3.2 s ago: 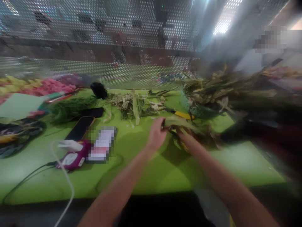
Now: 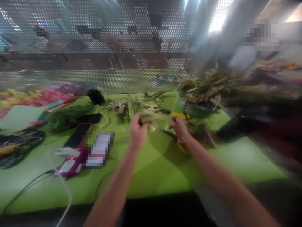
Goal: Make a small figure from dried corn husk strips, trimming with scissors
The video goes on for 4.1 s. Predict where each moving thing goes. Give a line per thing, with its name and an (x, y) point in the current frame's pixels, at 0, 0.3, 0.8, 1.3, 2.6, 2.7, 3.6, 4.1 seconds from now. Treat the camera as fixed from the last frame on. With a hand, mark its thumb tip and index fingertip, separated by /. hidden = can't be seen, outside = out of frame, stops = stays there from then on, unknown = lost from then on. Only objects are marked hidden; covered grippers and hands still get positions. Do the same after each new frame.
narrow corn husk strip bunch: (172, 116) (175, 112) (166, 117) (165, 113) (175, 115) (172, 116) (149, 121) (150, 129)
wide corn husk leaf: (150, 118) (55, 118) (150, 111) (154, 112) (40, 95) (53, 81) hidden hidden
left hand: (147, 121)/(146, 116) (85, 113)/(76, 113) (155, 124)/(152, 122) (157, 123)/(158, 125) (79, 97)/(73, 98) (98, 96)/(93, 96) (154, 117)/(157, 122) (151, 116)/(151, 122)
right hand: (166, 119)/(166, 118) (170, 118)/(172, 120) (160, 124)/(163, 122) (161, 126)/(162, 120) (169, 118)/(173, 121) unknown

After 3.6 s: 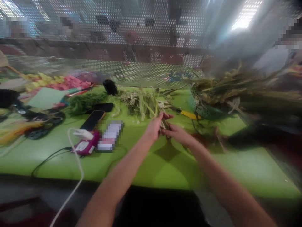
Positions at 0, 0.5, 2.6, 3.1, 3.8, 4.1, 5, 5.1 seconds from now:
narrow corn husk strip bunch: (159, 116) (160, 123) (176, 119) (173, 111) (165, 123) (169, 117) (164, 106) (164, 106)
right hand: (161, 132)/(163, 132) (157, 137)/(160, 133) (171, 120)/(170, 120) (184, 111)/(185, 109) (171, 121)/(171, 128) (172, 119)/(174, 125) (169, 120)/(170, 126) (167, 120)/(168, 127)

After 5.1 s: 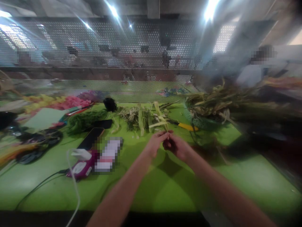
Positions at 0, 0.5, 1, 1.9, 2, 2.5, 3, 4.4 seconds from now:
narrow corn husk strip bunch: (162, 120) (175, 121) (175, 120) (182, 127) (182, 127) (179, 128) (171, 131) (179, 131)
left hand: (170, 133)/(172, 133) (167, 134)/(168, 138) (169, 133)/(168, 139) (174, 138)/(172, 144) (174, 137)/(173, 143) (170, 134)/(170, 138) (166, 129)/(165, 135) (169, 135)/(167, 141)
right hand: (167, 134)/(167, 141) (173, 130)/(175, 127) (176, 128)/(178, 129) (184, 124)/(184, 125) (184, 123)/(183, 125) (189, 121)/(191, 125) (184, 132)/(186, 132) (190, 119)/(188, 123)

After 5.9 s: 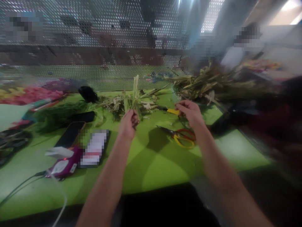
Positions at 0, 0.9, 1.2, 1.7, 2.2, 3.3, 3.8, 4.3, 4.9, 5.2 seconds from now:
narrow corn husk strip bunch: (134, 98) (142, 116) (139, 119) (143, 118) (137, 119) (164, 125) (160, 123) (161, 121) (162, 122) (166, 123)
small green thread ball: hidden hidden hidden (206, 147) (193, 154) (162, 183) (161, 172) (161, 182) (164, 193) (165, 191)
left hand: (135, 109)/(135, 114) (142, 127)/(142, 131) (140, 132)/(140, 137) (143, 133)/(144, 138) (140, 133)/(142, 138) (162, 141)/(163, 145) (160, 141)/(162, 144) (160, 141)/(162, 144) (161, 141)/(163, 143) (164, 142)/(165, 146)
right hand: (175, 105)/(175, 106) (184, 139)/(181, 135) (195, 134)/(191, 124) (192, 132)/(194, 126) (188, 135)/(186, 132) (170, 147)/(170, 140) (173, 140)/(176, 138) (172, 142)/(172, 135) stops

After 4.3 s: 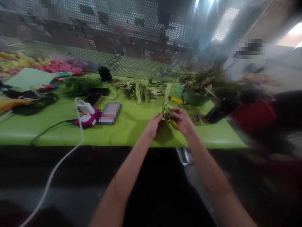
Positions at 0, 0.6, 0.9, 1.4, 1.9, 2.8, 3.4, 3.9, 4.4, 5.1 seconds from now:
narrow corn husk strip bunch: (166, 99) (167, 100) (170, 101) (169, 100) (162, 98) (161, 99) (171, 99) (154, 83) (150, 77) (158, 92)
yellow-handled scissors: (174, 123) (174, 123) (174, 123) (174, 123) (174, 123) (174, 123) (174, 118) (174, 114) (184, 118) (196, 121)
small green thread ball: (167, 114) (169, 118) (169, 117) (169, 117) (166, 118) (173, 122) stops
left hand: (163, 115)/(164, 117) (164, 115)/(165, 117) (166, 116)/(166, 119) (165, 116)/(166, 119) (163, 112)/(163, 116) (161, 113)/(162, 116) (165, 114)/(166, 118) (148, 101)/(147, 104) (144, 98)/(144, 100) (151, 107)/(151, 112)
right hand: (173, 114)/(173, 110) (175, 113)/(171, 109) (175, 113)/(172, 108) (175, 112)/(173, 109) (172, 118)/(172, 118) (179, 110)/(181, 111) (169, 115)/(168, 116) (169, 124)/(168, 119) (184, 123)/(183, 118) (157, 118)/(158, 119)

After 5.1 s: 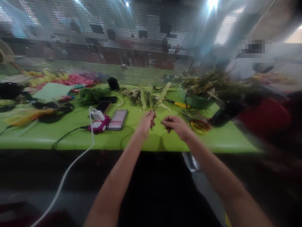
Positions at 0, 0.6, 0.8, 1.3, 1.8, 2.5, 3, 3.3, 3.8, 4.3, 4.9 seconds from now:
narrow corn husk strip bunch: (161, 98) (169, 103) (171, 105) (168, 104) (170, 112) (144, 95) (144, 75) (159, 67) (170, 71) (174, 72) (162, 65)
yellow-handled scissors: (194, 124) (194, 124) (194, 124) (194, 124) (194, 124) (194, 124) (194, 124) (193, 123) (205, 122) (192, 131) (192, 123)
left hand: (155, 112)/(155, 117) (161, 116)/(163, 120) (162, 117)/(164, 122) (162, 116)/(163, 121) (160, 119)/(163, 124) (129, 103)/(133, 104) (129, 90)/(132, 94) (141, 80)/(144, 87) (150, 81)/(152, 88) (153, 81)/(155, 88) (142, 78)/(143, 86)
right hand: (161, 123)/(163, 123) (167, 119)/(168, 120) (168, 117)/(168, 119) (168, 118)/(168, 120) (167, 118)/(168, 120) (172, 114)/(174, 115) (186, 122)/(185, 117) (195, 128)/(195, 122) (191, 124)/(187, 118) (173, 137)/(175, 125) (184, 124)/(187, 120)

